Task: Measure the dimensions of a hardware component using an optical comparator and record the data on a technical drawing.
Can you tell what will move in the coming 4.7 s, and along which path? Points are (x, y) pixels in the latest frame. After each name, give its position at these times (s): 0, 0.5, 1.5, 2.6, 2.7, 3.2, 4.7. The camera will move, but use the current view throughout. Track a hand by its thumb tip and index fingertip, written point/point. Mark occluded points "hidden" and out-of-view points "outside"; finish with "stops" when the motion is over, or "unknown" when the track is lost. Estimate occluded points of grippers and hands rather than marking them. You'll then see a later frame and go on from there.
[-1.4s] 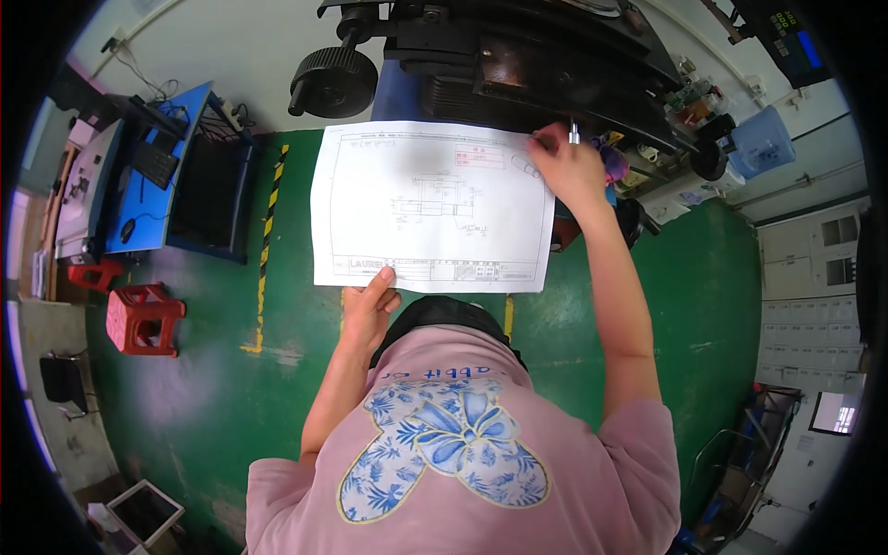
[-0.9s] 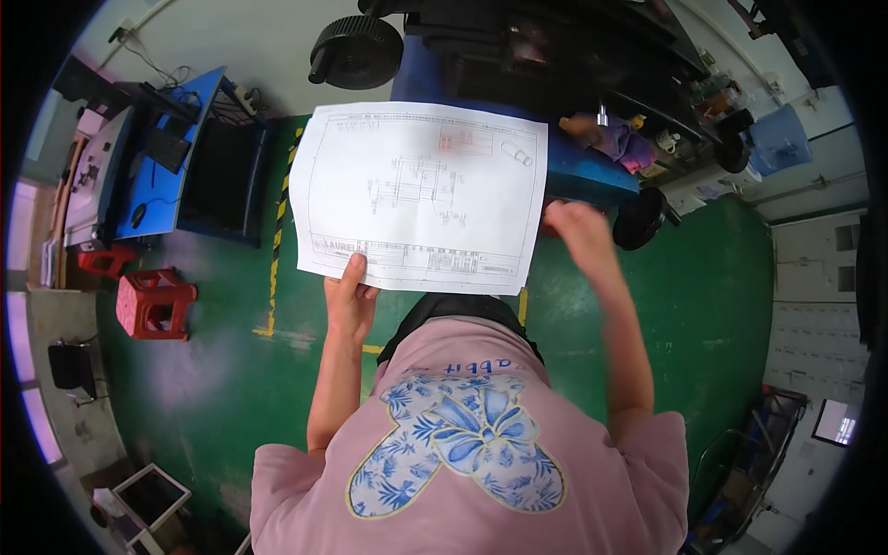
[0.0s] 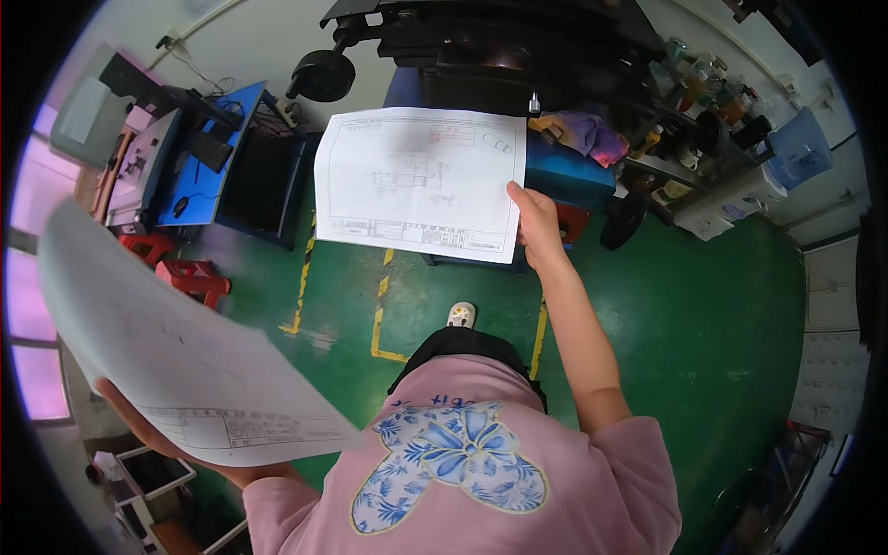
technical drawing sheet of a long shaft part: (422, 183) (443, 178) hidden hidden hidden hidden hidden
technical drawing sheet of a short upright part: (187, 364) (267, 220) (422, 189) (429, 185) (428, 185) (426, 182) (422, 174)
left hand: (163, 456)/(156, 420) (180, 335)/(184, 296) (351, 245)/(365, 262) (380, 236)/(380, 238) (383, 235)/(384, 238) (387, 237)/(383, 251) (436, 131)/(451, 119)
right hand: (508, 185)/(499, 201) (503, 179)/(495, 196) (513, 187)/(502, 192) (540, 143)/(556, 136) (525, 139)/(539, 130) (533, 137)/(546, 128) (540, 225)/(536, 215)

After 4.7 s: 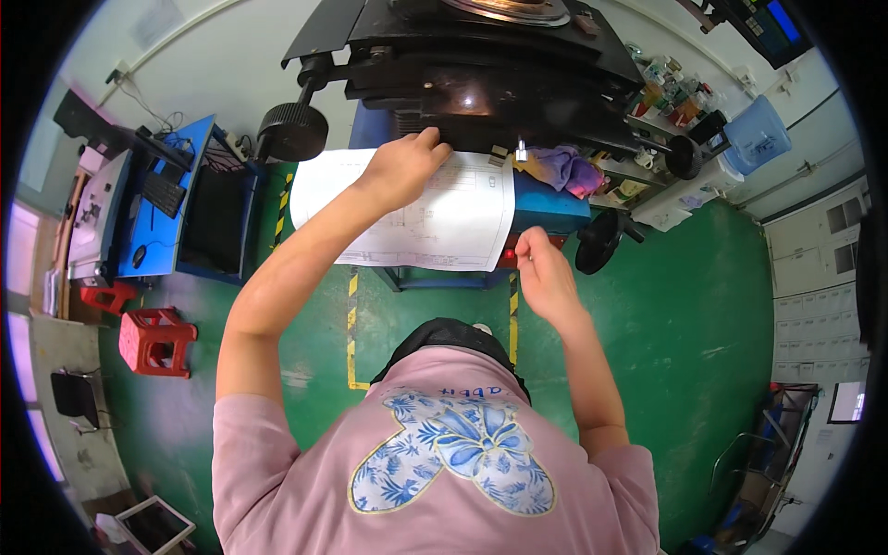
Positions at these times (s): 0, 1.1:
left hand: (421, 165)/(436, 153) (453, 193)/(453, 187)

